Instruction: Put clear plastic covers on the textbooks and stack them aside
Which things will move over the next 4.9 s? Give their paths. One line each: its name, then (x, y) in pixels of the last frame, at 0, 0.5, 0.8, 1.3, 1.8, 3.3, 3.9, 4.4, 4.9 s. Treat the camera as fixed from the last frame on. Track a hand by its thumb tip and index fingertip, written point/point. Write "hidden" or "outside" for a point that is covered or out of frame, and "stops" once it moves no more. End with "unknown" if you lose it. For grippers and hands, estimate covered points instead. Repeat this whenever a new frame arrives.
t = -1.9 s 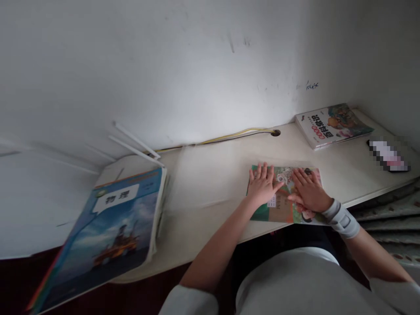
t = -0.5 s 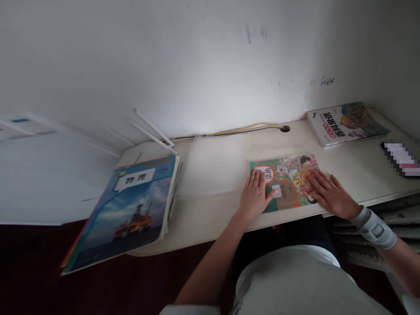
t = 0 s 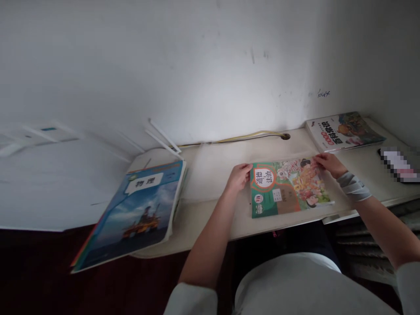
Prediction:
green illustrated textbook: (289, 186) (286, 183) (290, 185) (290, 185) (293, 199) (286, 187) (287, 176) stops
clear plastic book cover: (291, 186) (288, 182) (291, 182) (291, 182) (295, 198) (287, 190) (288, 174) (288, 177) (289, 177)
left hand: (255, 164)/(254, 168) (245, 159)/(253, 165) (261, 168)/(257, 161) (259, 167)/(254, 165) (263, 181)/(260, 179) (254, 215)/(256, 218) (240, 144)/(237, 145) (271, 165)/(266, 153) (273, 171)/(265, 162)
right hand: (313, 157)/(312, 161) (307, 157)/(305, 162) (308, 159)/(309, 148) (309, 158)/(314, 159) (312, 170)/(315, 170) (327, 206)/(321, 203) (312, 131)/(314, 127) (292, 155)/(289, 145) (295, 168)/(295, 156)

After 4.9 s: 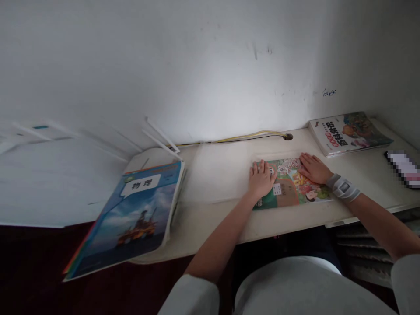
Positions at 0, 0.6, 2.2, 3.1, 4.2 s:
left hand: (275, 174)/(266, 164) (257, 168)/(255, 161) (259, 155)/(256, 161) (280, 155)/(280, 157) (287, 196)/(289, 204)
right hand: (298, 171)/(298, 158) (308, 160)/(310, 156) (304, 149)/(309, 155) (285, 155)/(285, 155) (283, 165)/(284, 162)

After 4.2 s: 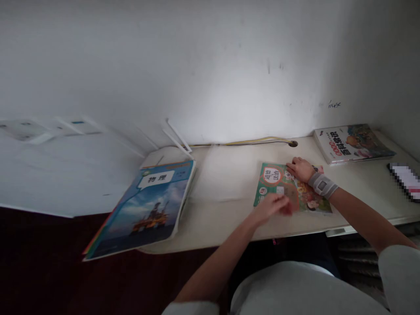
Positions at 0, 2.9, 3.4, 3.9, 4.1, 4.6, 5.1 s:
green illustrated textbook: (293, 187) (345, 147) (343, 143) (354, 142) stops
clear plastic book cover: (293, 186) (345, 147) (343, 143) (354, 142) stops
clear plastic book cover: (224, 172) (224, 172) (224, 172) (224, 172) (224, 172) (216, 174) (219, 175)
left hand: (290, 198)/(292, 207) (328, 136)/(323, 132) unknown
right hand: (287, 169)/(288, 167) (374, 148)/(376, 148) (373, 137)/(372, 137) (341, 144)/(346, 135) (288, 170)/(288, 157) (259, 190)/(259, 177) unknown

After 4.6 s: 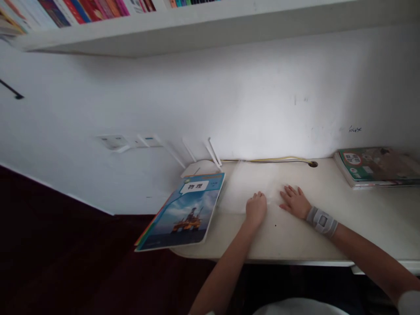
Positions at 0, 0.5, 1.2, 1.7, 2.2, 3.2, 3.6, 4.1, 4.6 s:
clear plastic book cover: (244, 186) (252, 186) (277, 193) (285, 189) (285, 192) (292, 190) stops
blue physics textbook: (185, 212) (185, 212) (185, 212) (185, 212) (185, 212) (247, 206) (267, 205) stops
left hand: (264, 200)/(267, 199) (237, 189)/(239, 188) (245, 214)/(242, 199) (297, 242)/(294, 221) (256, 216)/(253, 202) unknown

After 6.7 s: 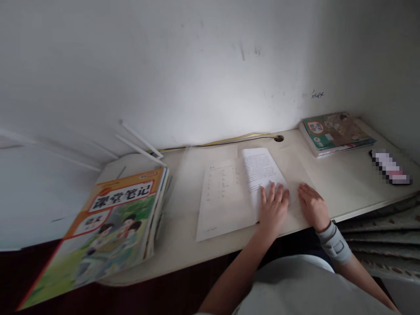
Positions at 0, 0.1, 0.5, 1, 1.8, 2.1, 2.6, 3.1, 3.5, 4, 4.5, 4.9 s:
blue physics textbook: (241, 192) (242, 193) (250, 192) (252, 194) (252, 193) (253, 194) (258, 191) (260, 192) (259, 191) (261, 191) (262, 189) (263, 187)
left hand: (286, 203)/(288, 193) (288, 201)/(290, 191) (295, 207)/(297, 197) (296, 211)/(300, 201) (202, 207)/(201, 196) (200, 210)/(196, 198) (204, 210)/(200, 200) (204, 216)/(211, 204) (204, 216)/(210, 204) (208, 205)/(210, 196) (209, 194)/(211, 184) (210, 193)/(212, 184)
right hand: (301, 196)/(295, 190) (302, 196)/(295, 190) (303, 195)/(299, 186) (302, 196)/(299, 186) (279, 203)/(278, 186) (284, 202)/(281, 186) (290, 198)/(287, 182) (273, 211)/(275, 188) (281, 204)/(288, 182) (274, 184)/(272, 162) unknown

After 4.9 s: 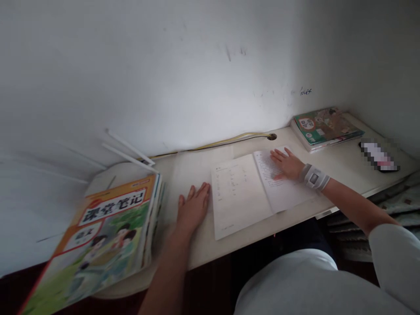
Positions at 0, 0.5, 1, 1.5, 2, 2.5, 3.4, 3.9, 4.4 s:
clear plastic book cover: (243, 179) (250, 182) (242, 184) (224, 194) (226, 193) (235, 196) (233, 212) (227, 201) (232, 196)
blue physics textbook: (260, 186) (261, 186) (256, 188) (241, 195) (242, 194) (244, 193) (255, 198) (295, 190) (288, 191)
left hand: (206, 196)/(208, 186) (207, 195)/(209, 187) (208, 196)/(210, 188) (211, 196)/(215, 188) (215, 182)/(215, 180) (223, 182)/(223, 185) (232, 175)/(235, 168) (211, 200)/(212, 189) (246, 209)/(235, 193)
right hand: (273, 182)/(270, 160) (292, 162)/(289, 155) (270, 160)/(261, 166) (218, 205)/(215, 179) (229, 195)/(227, 174) unknown

